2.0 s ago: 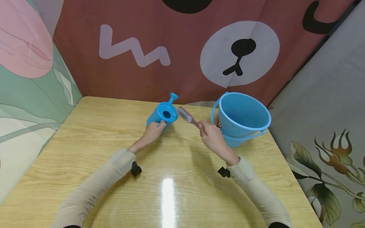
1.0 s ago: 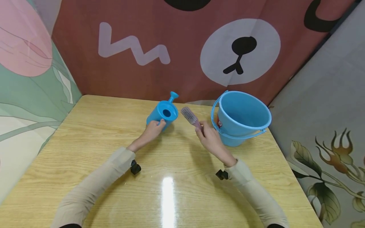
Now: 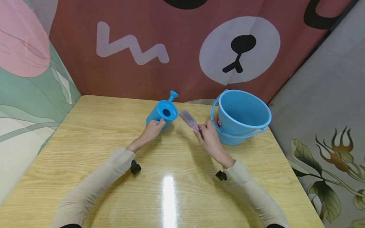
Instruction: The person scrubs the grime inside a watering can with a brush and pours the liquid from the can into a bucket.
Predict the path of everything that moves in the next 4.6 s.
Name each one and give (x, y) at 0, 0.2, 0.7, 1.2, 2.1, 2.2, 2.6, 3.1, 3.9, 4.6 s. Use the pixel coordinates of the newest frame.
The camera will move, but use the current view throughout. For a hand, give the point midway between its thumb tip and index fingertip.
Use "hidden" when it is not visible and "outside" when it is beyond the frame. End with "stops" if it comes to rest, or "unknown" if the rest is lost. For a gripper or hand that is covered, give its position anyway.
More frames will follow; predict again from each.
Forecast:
mauve scrub brush: (193, 124) (193, 123) (194, 124) (197, 130) (196, 134) (196, 134) (196, 136) stops
right hand: (197, 129) (197, 129) (198, 131) (199, 136) (197, 137) (197, 138) (197, 138) (197, 138) (196, 139) (200, 135)

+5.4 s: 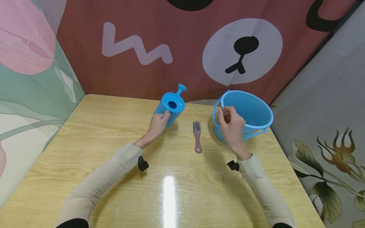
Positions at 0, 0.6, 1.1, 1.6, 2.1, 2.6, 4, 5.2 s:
blue watering can: (170, 108) (171, 107) (173, 106) (177, 105) (182, 101) (191, 97) (207, 93) (208, 92)
left hand: (168, 118) (169, 118) (170, 116) (174, 115) (180, 112) (188, 108) (213, 105) (216, 106)
right hand: (222, 111) (247, 103) (263, 108) (268, 112) (271, 115) stops

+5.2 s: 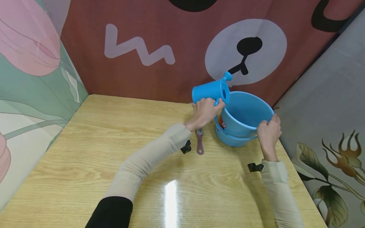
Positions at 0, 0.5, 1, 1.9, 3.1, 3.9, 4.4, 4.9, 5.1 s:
blue watering can: (211, 92) (212, 92) (213, 91) (214, 90) (217, 89) (218, 88) stops
left hand: (219, 107) (221, 106) (222, 106) (223, 106) (225, 105) (225, 105) stops

